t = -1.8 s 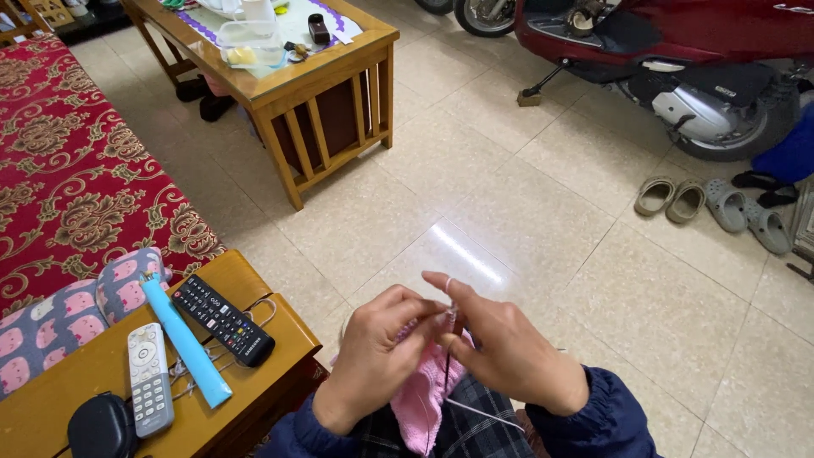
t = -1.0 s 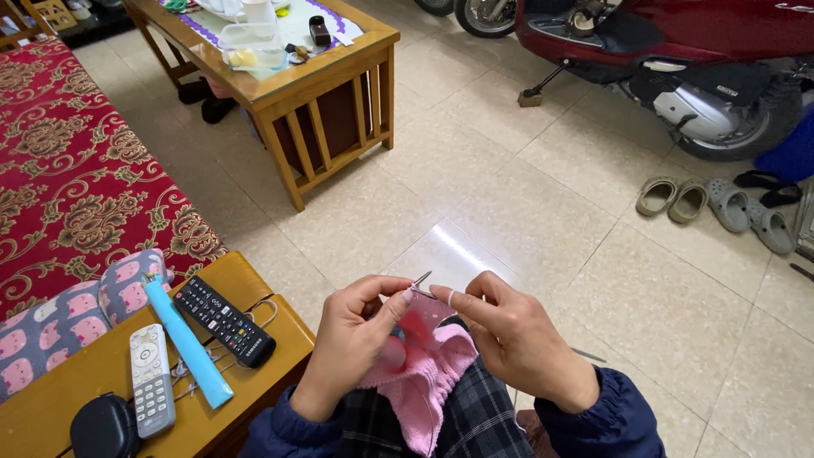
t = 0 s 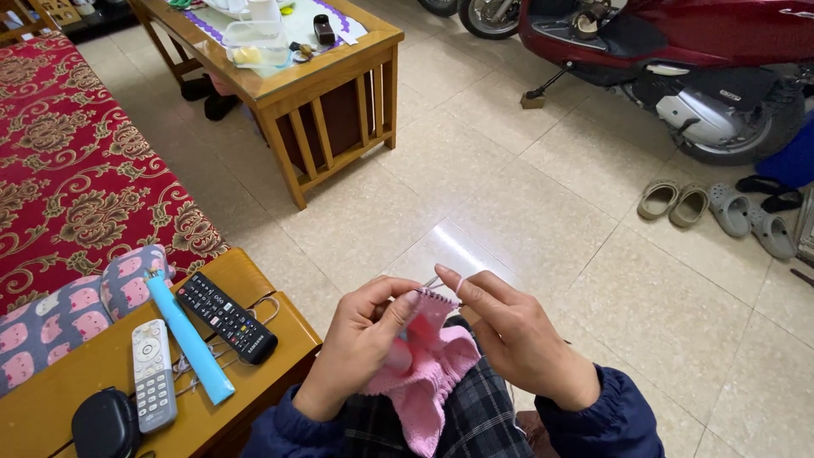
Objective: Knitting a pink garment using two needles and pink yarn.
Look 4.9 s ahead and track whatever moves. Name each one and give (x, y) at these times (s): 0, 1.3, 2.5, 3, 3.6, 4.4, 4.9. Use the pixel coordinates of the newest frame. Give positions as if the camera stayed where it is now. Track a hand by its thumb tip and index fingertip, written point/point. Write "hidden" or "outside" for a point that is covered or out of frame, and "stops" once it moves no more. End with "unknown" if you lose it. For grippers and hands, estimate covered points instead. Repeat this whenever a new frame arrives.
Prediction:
left hand: (418, 296)/(432, 296) (417, 296)/(429, 289) (423, 301)/(432, 284) (421, 296)/(432, 283) (417, 287)/(423, 283) (406, 290)/(415, 281) (422, 296)/(429, 294)
right hand: (464, 305)/(441, 269) (466, 312)/(443, 282) (467, 316)/(454, 275) (472, 309)/(449, 281) (456, 303)/(439, 267) (452, 309)/(426, 287) (436, 313)/(431, 265)

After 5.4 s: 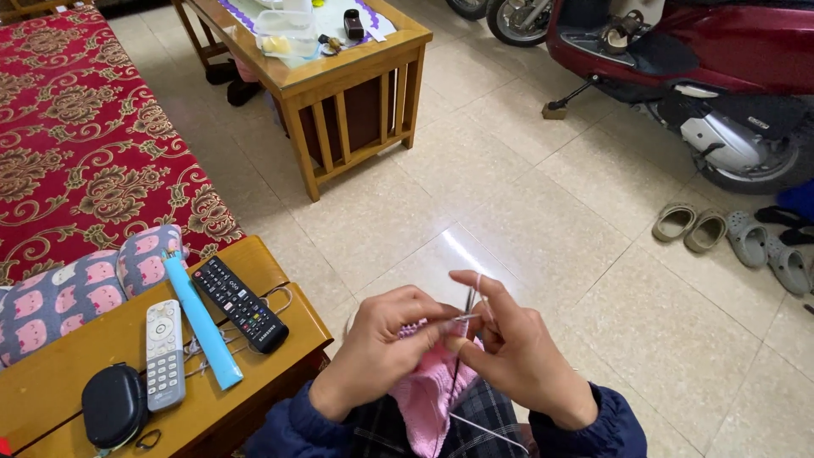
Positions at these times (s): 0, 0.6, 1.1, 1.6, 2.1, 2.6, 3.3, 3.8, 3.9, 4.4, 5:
pink knitting on metal needles: (430, 382) (432, 365) (428, 365) (433, 382) (432, 367) (431, 364) (435, 367) (428, 364) (429, 364) (432, 374) (427, 367)
pink yarn strand: (478, 282) (471, 300) (463, 305) (482, 277) (474, 289) (457, 297) (475, 285) (459, 298) (460, 297) (478, 277) (464, 280)
left hand: (454, 327)/(468, 317) (422, 295)/(436, 286) (418, 293)/(427, 286) (449, 320)/(459, 303) (430, 298)/(441, 294) (420, 290)/(428, 281) (422, 290)/(435, 281) (418, 290)/(427, 284) (418, 288)/(426, 283) (428, 299)/(432, 272) (419, 288)/(426, 278)
right hand: (452, 341)/(451, 274) (468, 322)/(453, 290) (469, 319)/(446, 291) (452, 334)/(462, 263) (474, 310)/(457, 272) (472, 314)/(441, 284) (473, 313)/(462, 273) (472, 316)/(442, 288) (475, 317)/(443, 285) (459, 329)/(465, 260) (454, 330)/(447, 265)

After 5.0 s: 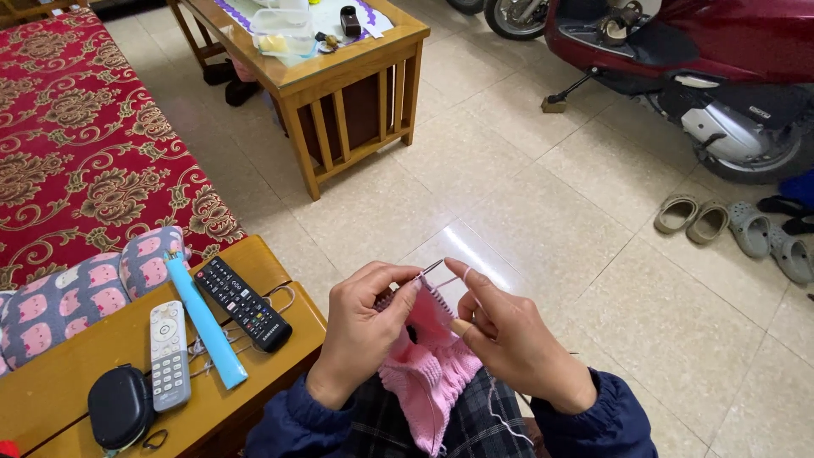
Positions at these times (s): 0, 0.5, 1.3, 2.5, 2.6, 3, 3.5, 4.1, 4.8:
pink knitting on metal needles: (429, 363) (444, 358) (438, 363) (454, 343) (453, 342) (446, 345) (461, 342) (445, 358) (446, 370)
pink yarn strand: (464, 275) (479, 241) (467, 283) (667, 250) (795, 235) (717, 231) (576, 226) (484, 317) (468, 267)
left hand: (419, 283)/(426, 274) (462, 286)/(474, 276) (446, 286)/(456, 283) (421, 259)/(422, 254) (417, 259)/(418, 254) (414, 274)/(415, 270) (462, 275)/(465, 272) (444, 283)/(448, 284) (453, 299)/(459, 287)
right hand: (456, 325)/(447, 260) (461, 304)/(455, 250) (473, 297)/(451, 268) outside outside unknown

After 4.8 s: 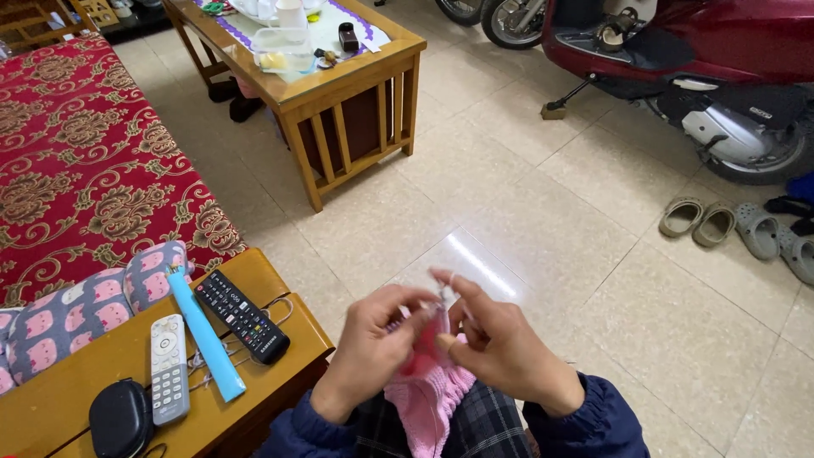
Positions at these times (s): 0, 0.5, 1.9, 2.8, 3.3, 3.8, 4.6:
pink knitting on metal needles: (427, 385) (428, 369) (429, 370) (435, 387) (427, 385) (425, 382) (427, 403)
pink yarn strand: (450, 280) (456, 298) (463, 304) (469, 330) (462, 304) (475, 307) (466, 311)
left hand: (433, 313)/(440, 301) (413, 295)/(425, 290) (414, 299)/(423, 284) (431, 338)/(436, 334) (421, 325)/(431, 314) (410, 318)/(418, 307) (443, 343)/(450, 335)
right hand: (444, 338)/(434, 273) (476, 316)/(439, 285) (461, 329)/(446, 300) (462, 314)/(490, 348) (453, 337)/(437, 294) (459, 346)/(456, 293) (448, 362)/(442, 294)

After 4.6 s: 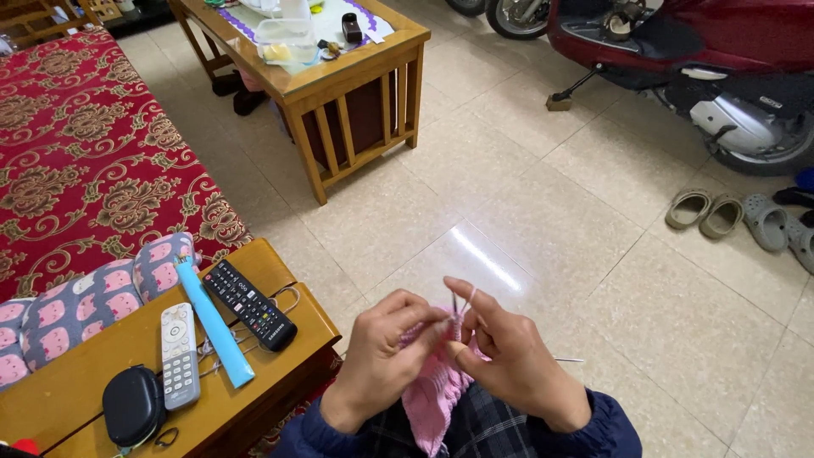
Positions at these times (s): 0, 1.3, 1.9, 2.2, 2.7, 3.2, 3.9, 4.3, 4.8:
pink knitting on metal needles: (432, 385) (435, 371) (434, 371) (431, 365) (434, 378) (437, 366) stops
pink yarn strand: (471, 296) (469, 279) (460, 288) (454, 299) (457, 285) (462, 289) (458, 297) (472, 285) (461, 304)
left hand: (448, 326)/(455, 319) (431, 306)/(437, 297) (430, 305)/(441, 294) (413, 293)/(420, 283) (439, 313)/(443, 302) (430, 304)/(441, 295) (423, 303)/(428, 291) (429, 307)/(436, 293) (421, 299)/(428, 289)
right hand: (453, 347)/(447, 279) (456, 324)/(446, 272) (470, 308)/(442, 276) (480, 315)/(435, 287) (451, 337)/(440, 274) (485, 311)/(443, 277) (474, 318)/(440, 282) (461, 333)/(451, 274) (483, 316)/(444, 292)

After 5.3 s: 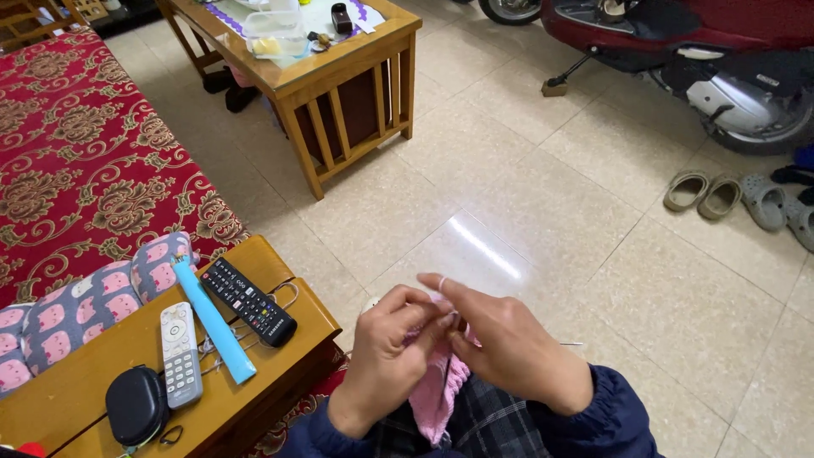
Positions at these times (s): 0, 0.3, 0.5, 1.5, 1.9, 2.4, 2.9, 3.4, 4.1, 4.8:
pink knitting on metal needles: (436, 385) (439, 363) (439, 366) (433, 360) (428, 360) (430, 382) (421, 360) stops
pink yarn strand: (441, 284) (465, 283) (457, 284) (458, 281) (449, 293) (437, 286) (441, 286) (441, 292) (451, 275) (441, 286)
left hand: (447, 320)/(453, 310) (419, 294)/(428, 287) (435, 307)/(445, 295) (414, 294)/(425, 283) (406, 290)/(412, 280) (438, 319)/(447, 308) (415, 296)/(424, 295) (398, 289)/(404, 283) (403, 290)/(412, 284) (395, 279)/(409, 280)
right hand: (451, 335)/(429, 275) (483, 305)/(446, 269) (476, 303)/(441, 271) (465, 304)/(440, 269) (482, 308)/(431, 284) (446, 335)/(422, 276) (458, 300)/(423, 271) (464, 306)/(422, 280) (459, 297)/(430, 263) (463, 304)/(422, 277)

